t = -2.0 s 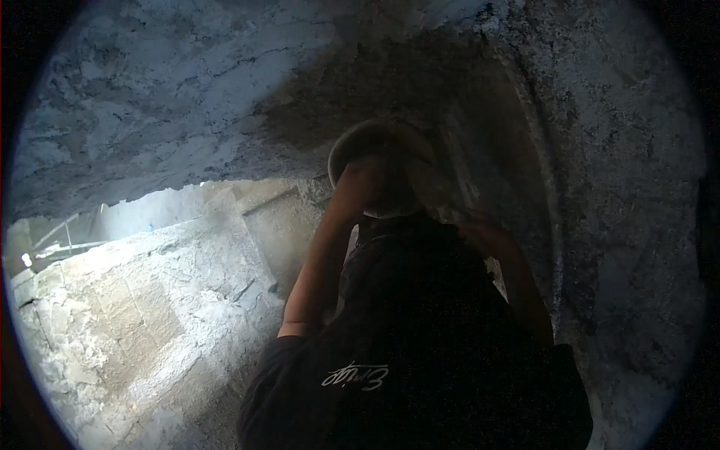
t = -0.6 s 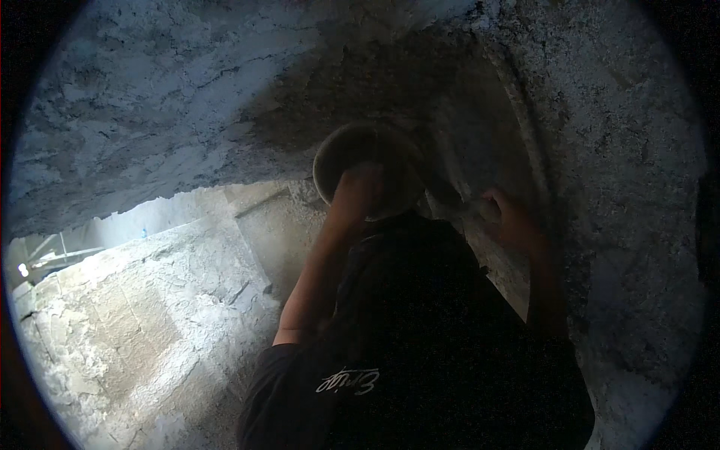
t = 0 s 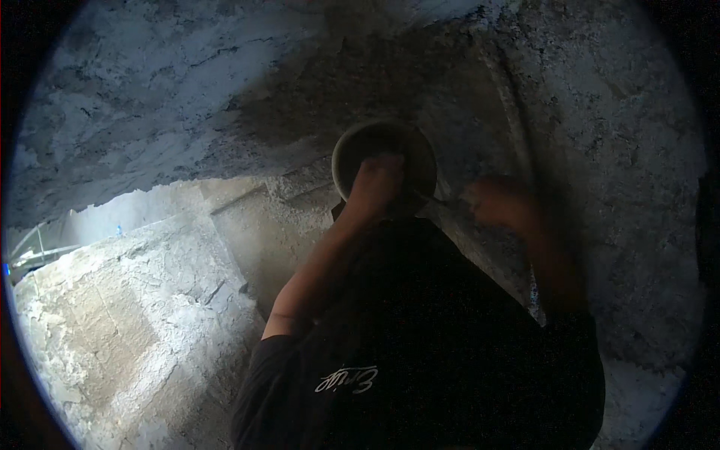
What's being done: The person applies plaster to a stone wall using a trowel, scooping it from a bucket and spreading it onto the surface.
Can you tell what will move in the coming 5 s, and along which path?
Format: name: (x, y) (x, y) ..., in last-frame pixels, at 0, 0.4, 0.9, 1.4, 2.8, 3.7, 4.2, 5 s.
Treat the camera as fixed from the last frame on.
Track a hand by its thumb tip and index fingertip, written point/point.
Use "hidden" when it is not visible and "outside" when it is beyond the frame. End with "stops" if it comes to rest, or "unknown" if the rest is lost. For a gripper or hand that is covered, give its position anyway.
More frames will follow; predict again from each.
round plaster bucket with wire handle: (384, 168) (394, 167) (393, 163) (359, 154) (369, 153) (363, 160) (359, 162) (405, 172)
pointed trowel with wooden handle: (425, 197) (427, 212) (424, 213) (416, 169) (420, 180) (411, 187) (426, 191) (429, 211)
left hand: (401, 166)/(403, 170) (417, 159)/(420, 167) (410, 157)/(413, 155) (383, 165)/(380, 155) (379, 153)/(378, 170) (374, 165)/(375, 171) (393, 171)/(388, 181) (412, 181)/(408, 194)
right hand: (482, 210)/(473, 197) (470, 227)/(471, 218) (457, 229)/(458, 224) (450, 194)/(446, 186) (447, 218)/(453, 196) (440, 220)/(444, 203) (468, 219)/(472, 193) (469, 219)/(465, 209)

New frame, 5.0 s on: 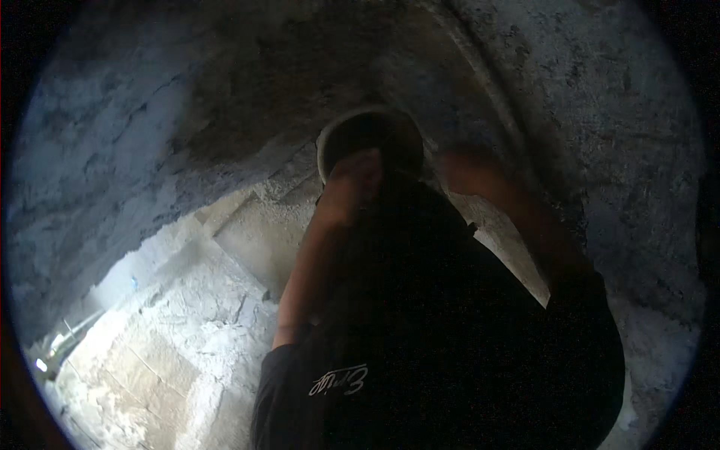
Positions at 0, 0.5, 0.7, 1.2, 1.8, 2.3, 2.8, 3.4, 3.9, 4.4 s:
round plaster bucket with wire handle: (370, 153) (371, 143) (376, 148) (398, 148) (402, 180) (360, 214) (407, 224) (386, 232) (384, 227) (397, 226)
pointed trowel with wooden handle: (413, 180) (405, 175) (401, 190) (407, 181) (469, 176) (450, 195) (459, 223) (447, 199) (433, 192) (451, 205)
left hand: (379, 160)/(380, 174) (374, 148)/(376, 147) (377, 140)/(382, 155) (389, 140)/(387, 150) (304, 201)/(382, 196) (248, 154)/(367, 213) (306, 138)/(399, 206) (390, 174)/(370, 212) (377, 172)/(354, 201) (405, 176)/(379, 201)
right hand: (457, 179)/(450, 168) (453, 195)/(448, 188) (443, 210)/(443, 201) (443, 208)/(439, 182) (509, 187)/(530, 181) (527, 166)/(546, 144) (504, 192)/(522, 173) (525, 169)/(505, 168) (469, 155)/(467, 165) (477, 183)/(472, 182)

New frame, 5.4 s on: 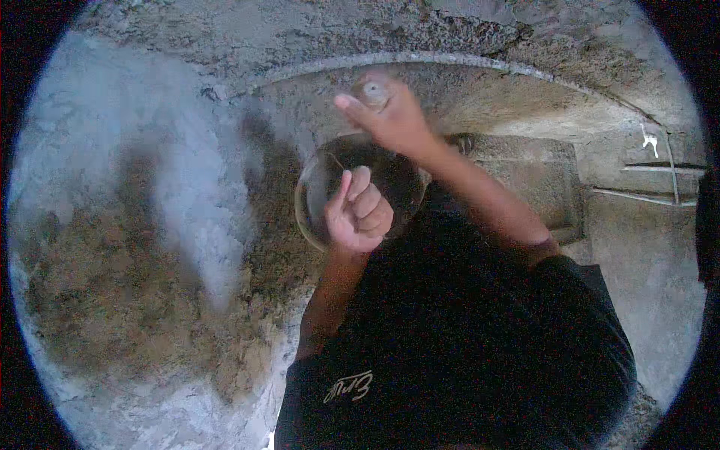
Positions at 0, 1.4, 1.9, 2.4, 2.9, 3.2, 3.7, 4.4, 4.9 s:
round plaster bucket with wire handle: (360, 193) (359, 181) (361, 173) (355, 174) (350, 175) (351, 175) (350, 177) (350, 187) (349, 191)
pointed trowel with wooden handle: (367, 148) (403, 170) (408, 172) (398, 176) (394, 168) (395, 173) (405, 163) (406, 172) (416, 167)
left hand: (344, 171)/(350, 197) (277, 220)/(327, 221) (287, 210)/(335, 213) (297, 209)/(336, 214) (295, 212)/(335, 212) (297, 209)/(337, 210) (307, 212)/(339, 215) (306, 217)/(343, 219) (312, 221)/(346, 221)
right hand: (341, 102)/(363, 109) (480, 108)/(461, 115) (466, 181)/(459, 180) (461, 184)/(465, 168) (459, 178)/(453, 152) (463, 181)/(457, 151) (457, 185)/(455, 164) (464, 188)/(464, 165) (466, 190)/(463, 164)

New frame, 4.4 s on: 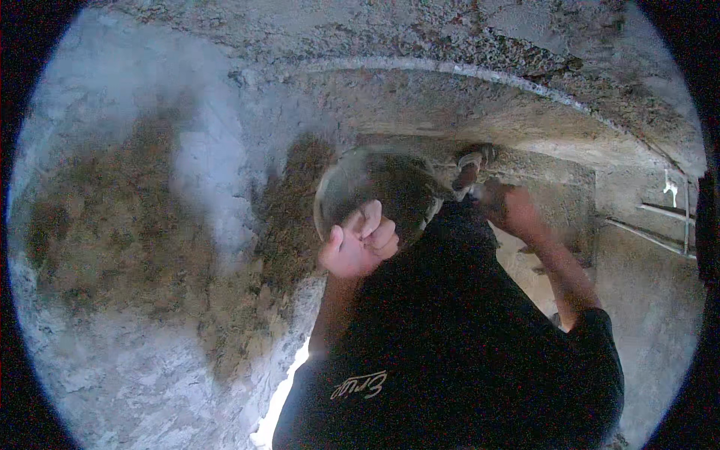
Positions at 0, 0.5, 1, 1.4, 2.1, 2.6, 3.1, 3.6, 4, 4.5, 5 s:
round plaster bucket with wire handle: (378, 202) (376, 208) (383, 203) (382, 201) (363, 201) (401, 196) (377, 205) (332, 244) (332, 244) (325, 252) (325, 259)
pointed trowel with wooden handle: (432, 184) (442, 181) (433, 214) (430, 201) (460, 165) (481, 177) (461, 189) (413, 107) (300, 53) (184, 45) (98, 137)
left hand: (330, 229)/(366, 232) (335, 234)/(368, 235) (344, 238)/(375, 240) (333, 225)/(360, 241) (340, 209)/(353, 231) (385, 182)/(386, 210) (369, 183)/(373, 209) (308, 234)/(326, 245) (325, 232)/(333, 241) (319, 235)/(326, 249) (319, 242)/(327, 244)
right hand: (487, 211)/(490, 187) (488, 212)/(489, 185) (494, 211)/(482, 179) (504, 207)/(491, 194) (525, 197)/(523, 167) (527, 174)/(519, 158) (527, 175)/(524, 170) (471, 159)/(448, 147) (397, 153)/(358, 114) (309, 177)/(255, 105) (195, 191)/(166, 104)

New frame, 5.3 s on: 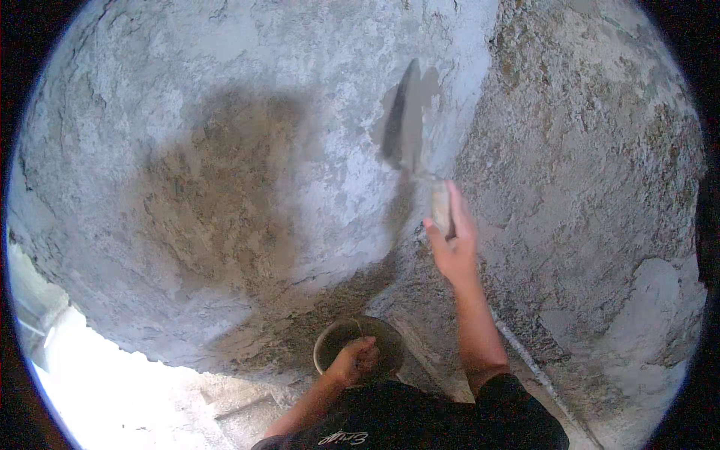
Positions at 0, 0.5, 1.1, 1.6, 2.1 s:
pointed trowel with wooden handle: (413, 146) (424, 177) (428, 173) (433, 160) (411, 154)
right hand: (432, 221)/(452, 187) (438, 246)/(456, 215) (440, 249)/(457, 217) (453, 239)/(465, 202) (423, 239)/(441, 199)

